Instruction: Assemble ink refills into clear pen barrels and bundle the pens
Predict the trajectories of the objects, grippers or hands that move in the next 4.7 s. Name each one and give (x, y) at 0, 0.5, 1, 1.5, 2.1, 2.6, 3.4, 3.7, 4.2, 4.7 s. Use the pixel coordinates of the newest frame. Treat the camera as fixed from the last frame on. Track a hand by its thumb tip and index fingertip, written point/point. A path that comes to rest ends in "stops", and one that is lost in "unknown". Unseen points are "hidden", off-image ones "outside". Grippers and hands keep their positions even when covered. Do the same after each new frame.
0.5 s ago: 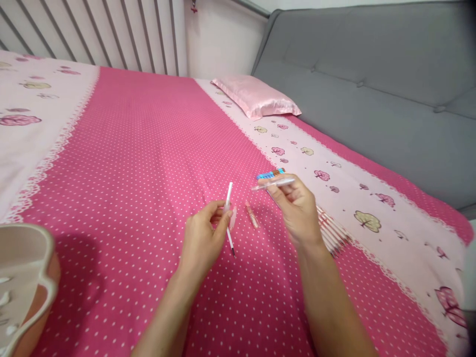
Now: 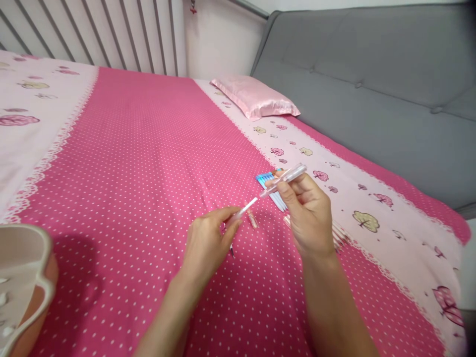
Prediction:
clear pen grip with white refill: (241, 212) (241, 213) (240, 214) (240, 213) (241, 213) (245, 217) (248, 219) (245, 216) (246, 218) (248, 218)
clear pink pen barrel: (283, 180) (274, 183) (258, 188) (255, 189) (254, 188) (257, 188) (259, 190) (252, 186) (254, 188) hidden
left hand: (240, 219)/(243, 214) (240, 219)/(243, 214) (240, 220)/(243, 213) (240, 220)/(243, 212) (241, 221)/(245, 221) (248, 224)/(252, 232) (252, 224)/(255, 233) (248, 223)/(255, 227) (251, 224)/(257, 229) (253, 224)/(260, 231)
right hand: (279, 182)/(276, 173) (270, 187)/(267, 177) (256, 195)/(253, 183) (253, 196)/(250, 185) (248, 203)/(248, 186) (255, 202)/(251, 181) (249, 204)/(250, 181) (256, 202)/(250, 175) (246, 208)/(251, 182) (255, 204)/(248, 180)

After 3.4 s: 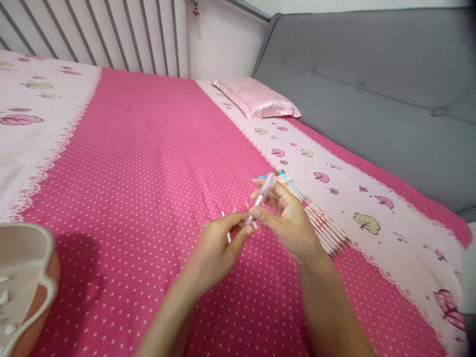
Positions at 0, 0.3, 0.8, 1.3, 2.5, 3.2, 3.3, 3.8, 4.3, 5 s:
clear pen grip with white refill: (249, 220) (246, 217) (248, 219) (251, 219) (257, 225) (257, 231) (260, 238) (260, 232) (255, 229) (236, 219)
clear pink pen barrel: (265, 191) (258, 188) (259, 191) (257, 190) (263, 191) (261, 190) (263, 192) (264, 192) (254, 194) (218, 184)
left hand: (254, 225)/(257, 234) (250, 223)/(256, 228) (253, 225)/(258, 230) (255, 225)/(262, 232) (260, 227)/(268, 235) (264, 229)/(270, 239) (264, 232)/(276, 246) (267, 228)/(269, 240) (267, 230)/(261, 229) (247, 213)/(236, 214)
right hand: (251, 205)/(252, 182) (258, 203)/(252, 176) (248, 209)/(253, 183) (257, 205)/(250, 181) (264, 207)/(253, 182) (257, 217)/(252, 184) (265, 214)/(252, 184) (263, 214)/(253, 193) (253, 218)/(247, 197) (243, 228)/(242, 204)

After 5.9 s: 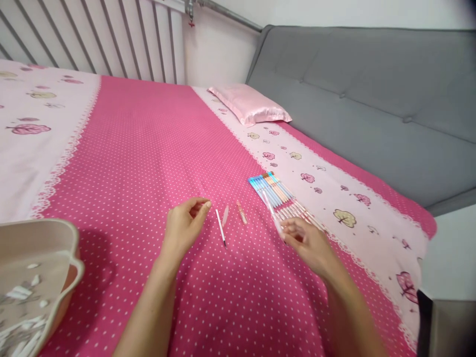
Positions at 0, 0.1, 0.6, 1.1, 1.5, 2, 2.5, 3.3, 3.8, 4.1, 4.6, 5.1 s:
clear pen grip with white refill: (280, 229) (286, 236) (294, 246) (294, 248) (294, 250) (294, 250) (294, 250) hidden hidden hidden hidden hidden
clear pink pen barrel: (269, 205) (277, 215) (280, 229) (279, 230) (279, 230) (279, 230) (279, 230) hidden hidden hidden hidden hidden
white ink refill: (221, 227) (221, 227) (221, 227) (221, 227) (221, 227) (221, 227) (221, 227) (253, 193) (261, 185) (256, 186) (244, 193) (228, 203)
clear pen grip section: (225, 216) (225, 216) (225, 216) (225, 216) (226, 212) (214, 206) (201, 207) (222, 209) (232, 216) (233, 216) (232, 215) (225, 212)
left hand: (212, 203)/(209, 202) (213, 204)/(210, 203) (212, 204)/(210, 204) (213, 215)/(212, 218) (214, 217)/(216, 220) (216, 206)/(215, 208) (207, 199)/(206, 208) (228, 213)/(223, 209) (235, 218)/(235, 217) (236, 219)/(236, 219) (235, 219)/(236, 216) (229, 214)/(229, 209)
right hand: (282, 234)/(279, 227) (290, 243)/(287, 237) (304, 251)/(297, 246) (266, 207)/(258, 198) (225, 213)/(232, 207) (216, 210)/(217, 204) (227, 216)/(226, 210) (252, 199)/(269, 170) (259, 194)/(287, 160) (254, 196)/(279, 162) (244, 200)/(254, 168) (251, 196)/(247, 179)

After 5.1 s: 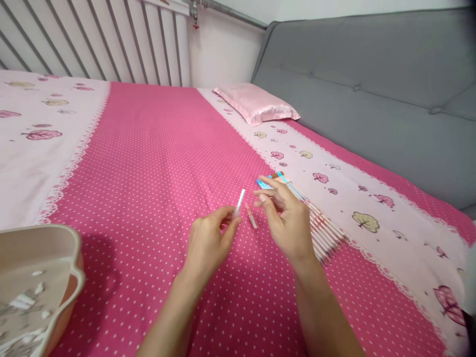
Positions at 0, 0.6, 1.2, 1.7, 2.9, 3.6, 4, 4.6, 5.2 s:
white ink refill: (238, 206) (229, 202) (231, 203) (231, 202) (238, 210) (248, 213) stops
clear pen grip section: (234, 216) (228, 211) (229, 212) (231, 210) (237, 217) (241, 219) stops
clear peach pen barrel: (251, 217) (248, 210) (252, 203) (251, 197) (265, 191) (299, 184) (287, 187) (279, 188) (270, 192)
left hand: (239, 217)/(238, 213) (233, 214)/(231, 210) (235, 215)/(234, 211) (238, 216)/(240, 210) (243, 221)/(245, 219) (245, 221)/(247, 218) stops
right hand: (263, 198)/(258, 180) (252, 215)/(250, 208) (244, 208)/(245, 204) (239, 208)/(241, 201) (255, 200)/(256, 187) (284, 194)/(285, 174) (275, 197)/(275, 176) (268, 200)/(266, 180) (261, 203)/(258, 187)

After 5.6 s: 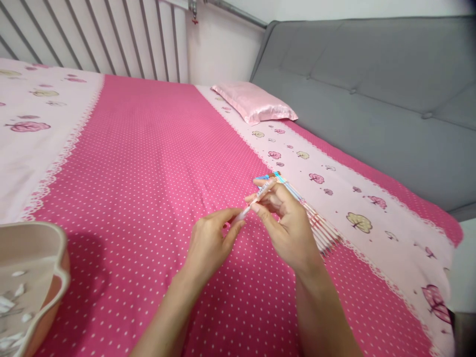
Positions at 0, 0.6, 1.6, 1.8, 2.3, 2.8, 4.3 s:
clear peach pen barrel: (263, 192) (262, 192) (263, 193) (260, 189) (260, 193) (263, 191) (249, 186)
left hand: (244, 221)/(247, 216) (243, 222)/(246, 219) (247, 223)/(249, 219) (244, 222)/(247, 221) (244, 223)/(245, 227) (245, 223)/(248, 226) (239, 220)/(244, 215)
right hand: (255, 205)/(253, 186) (255, 206)/(251, 187) (248, 206)/(256, 185) (250, 210)/(256, 176) (253, 207)/(255, 179) (249, 208)/(255, 184) (242, 207)/(246, 184)

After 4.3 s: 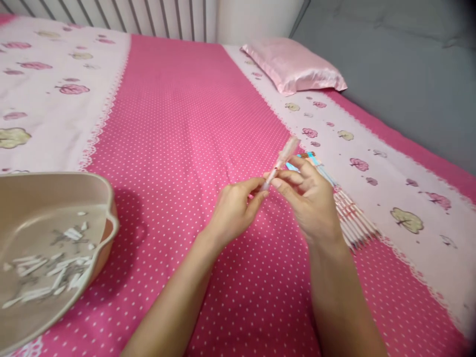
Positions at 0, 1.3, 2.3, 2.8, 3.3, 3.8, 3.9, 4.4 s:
clear pen grip section: (266, 184) (269, 187) (270, 186) (267, 185) (264, 187) (272, 182) (294, 184) (363, 200)
clear peach pen barrel: (285, 157) (291, 160) (291, 158) (287, 158) (280, 161) (295, 150) (315, 144) (344, 187)
left hand: (267, 193)/(273, 189) (270, 193)/(275, 193) (272, 193)/(275, 194) (270, 192)/(273, 188) (268, 194)/(264, 192) (270, 192)/(256, 175) (266, 188)/(250, 173) (249, 197)/(243, 185)
right hand: (275, 179)/(280, 154) (270, 182)/(283, 156) (270, 183)/(281, 149) (273, 178)/(276, 152) (267, 180)/(270, 159) (277, 171)/(278, 170) (298, 169)/(298, 168) (361, 200)/(357, 198)

